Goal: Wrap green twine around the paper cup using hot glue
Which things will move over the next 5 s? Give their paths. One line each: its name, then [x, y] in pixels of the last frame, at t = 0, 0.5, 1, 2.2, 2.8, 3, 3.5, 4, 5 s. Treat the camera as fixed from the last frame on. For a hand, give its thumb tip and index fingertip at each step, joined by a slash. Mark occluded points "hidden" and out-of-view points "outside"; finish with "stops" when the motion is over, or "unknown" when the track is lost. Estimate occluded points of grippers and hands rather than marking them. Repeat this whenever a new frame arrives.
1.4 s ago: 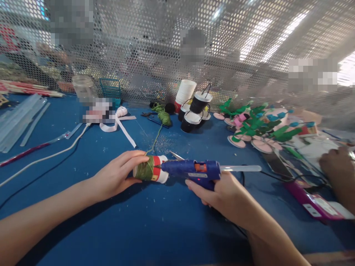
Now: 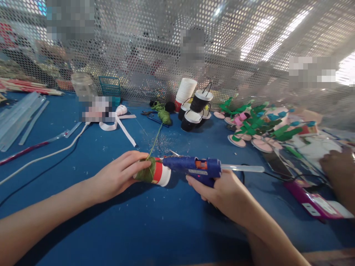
red and white paper cup wrapped in green twine: [153, 171] [154, 172] [152, 170] [154, 168] [156, 172] [154, 168] [151, 166] [155, 171] [162, 185]
blue hot glue gun: [195, 168] [198, 169] [198, 175] [201, 171] [197, 165] [198, 158] [199, 136] [204, 150] [204, 150]
green twine strand: [155, 140] [155, 140] [155, 140] [155, 140] [155, 140] [155, 140] [155, 140] [157, 143] [166, 147]
left hand: [141, 174]/[152, 165] [137, 172]/[152, 166] [141, 174]/[151, 163] [141, 174]/[151, 163] [137, 173]/[151, 170] [138, 171]/[150, 167] [141, 171]/[150, 162] [140, 173]/[151, 168] [151, 195]/[158, 174]
right hand: [193, 181]/[188, 185] [193, 182]/[189, 180] [193, 184]/[198, 193] [194, 181]/[193, 188] [187, 176]/[192, 183] [186, 172]/[191, 177] [199, 139]/[198, 149] [157, 143]/[162, 157] [159, 144]/[162, 152]

